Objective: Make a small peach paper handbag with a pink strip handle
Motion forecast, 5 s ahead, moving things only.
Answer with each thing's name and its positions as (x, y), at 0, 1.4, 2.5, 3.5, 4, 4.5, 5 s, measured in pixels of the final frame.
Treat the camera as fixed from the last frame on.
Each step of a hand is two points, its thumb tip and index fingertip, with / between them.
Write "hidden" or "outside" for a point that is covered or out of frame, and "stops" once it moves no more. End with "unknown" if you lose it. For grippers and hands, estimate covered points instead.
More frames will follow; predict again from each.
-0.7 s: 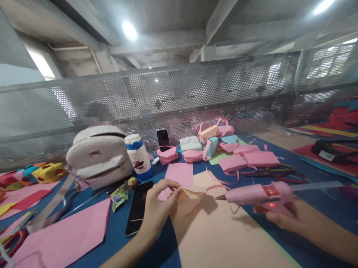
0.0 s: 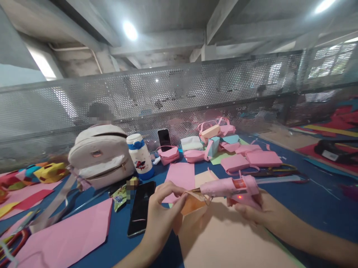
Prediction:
pink hot glue gun: (234, 188) (233, 191) (239, 193) (246, 197) (247, 197) (247, 195) (248, 191)
right hand: (231, 204)/(225, 205) (229, 207)/(232, 217) (237, 211)/(227, 208) (243, 217)/(239, 224) (244, 217)/(246, 225) (243, 212)/(232, 208) (242, 208)/(227, 196)

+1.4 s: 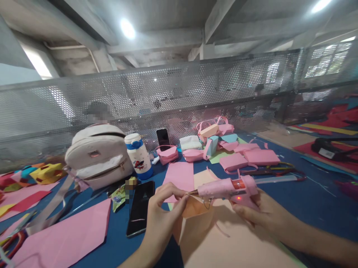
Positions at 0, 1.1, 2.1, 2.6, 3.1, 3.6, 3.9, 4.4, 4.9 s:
peach paper handbag: (194, 214) (192, 208) (193, 207) (193, 206) (192, 206) (193, 208) (193, 208) (194, 212) (195, 213)
pink hot glue gun: (232, 190) (238, 192) (245, 196) (245, 196) (246, 194) (246, 189) (248, 189) (243, 190) (241, 193)
right hand: (228, 206)/(230, 216) (235, 210)/(226, 207) (241, 216)/(237, 222) (243, 215)/(244, 223) (241, 210)/(231, 207) (241, 207)/(226, 195) (240, 208)/(226, 198) (237, 208)/(226, 195) (236, 208)/(226, 196)

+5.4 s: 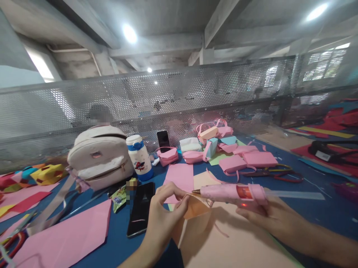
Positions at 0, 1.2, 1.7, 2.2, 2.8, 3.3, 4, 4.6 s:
peach paper handbag: (195, 213) (195, 214) (194, 213) (194, 212) (193, 211) (192, 210) (192, 210) (190, 207)
pink hot glue gun: (238, 194) (238, 195) (243, 195) (247, 197) (250, 198) (251, 198) (253, 197) (245, 185)
left hand: (186, 194)/(186, 205) (185, 193)/(185, 205) (186, 194)/(184, 204) (185, 193)/(182, 205) (185, 193)/(182, 203) (184, 191)/(182, 202) (184, 191)/(181, 201) (182, 187)/(179, 195)
right hand: (232, 213)/(221, 199) (233, 216)/(217, 198) (237, 213)/(221, 195) (238, 214)/(225, 201) (242, 215)/(232, 205) unknown

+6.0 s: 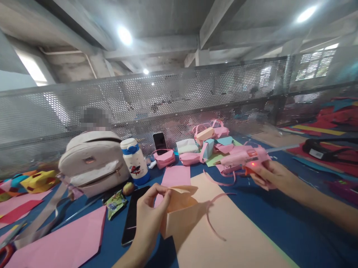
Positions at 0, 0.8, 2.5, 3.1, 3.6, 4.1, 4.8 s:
peach paper handbag: (180, 211) (180, 208) (177, 205) (191, 235) (188, 234) (190, 236) (191, 237)
pink hot glue gun: (246, 159) (273, 183) stops
left hand: (171, 189)/(169, 196) (171, 189)/(168, 195) (167, 190)/(164, 195) (178, 210)/(177, 222) (177, 209)/(178, 219) (181, 214)/(181, 225) (182, 212)/(182, 223)
right hand: (247, 165)/(263, 184) (279, 187)/(277, 194) outside/(156, 255) (195, 200)/(197, 206) (196, 197)/(198, 202) (195, 203)/(198, 206) (196, 203)/(198, 207)

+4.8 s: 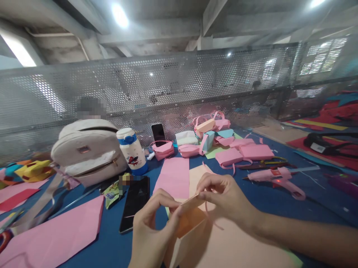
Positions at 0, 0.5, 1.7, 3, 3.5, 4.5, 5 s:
peach paper handbag: (189, 228) (189, 228) (191, 235) (189, 231) (190, 232) (192, 217) (182, 196)
left hand: (180, 203)/(180, 214) (180, 203)/(180, 214) (188, 209)/(190, 216) (181, 210)/(186, 219) (182, 208)/(186, 216) (197, 240)/(188, 177) (193, 213)/(170, 170)
right hand: (195, 195)/(197, 198) (196, 195)/(198, 198) (198, 208)/(197, 210) (196, 204)/(198, 207) (197, 204)/(198, 209) (199, 190)/(199, 198) (202, 182)/(199, 175)

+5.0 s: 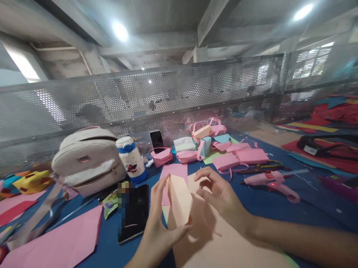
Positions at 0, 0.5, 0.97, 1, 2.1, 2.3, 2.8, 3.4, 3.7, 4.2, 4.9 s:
peach paper handbag: (179, 203) (182, 202) (183, 204) (183, 204) (186, 207) (185, 206) (180, 201) (189, 214) (193, 219) (191, 220) (190, 227)
left hand: (190, 219)/(168, 177) (191, 225)/(175, 180) (191, 228)/(176, 181) (191, 228)/(176, 181) (191, 235)/(178, 183) (192, 234)/(178, 183) (185, 221)/(166, 179) (192, 238)/(182, 184) (184, 229)/(186, 187) (178, 202)/(186, 202) (183, 215)/(194, 202)
right hand: (198, 188)/(195, 182) (195, 190)/(194, 191) (192, 202)/(192, 198) (192, 202)/(192, 199) (193, 205)/(193, 204) (193, 205)/(193, 204) (195, 194)/(197, 195) (196, 199)/(196, 200) (195, 193)/(192, 190) (191, 185)/(193, 188) (192, 200)/(193, 206)

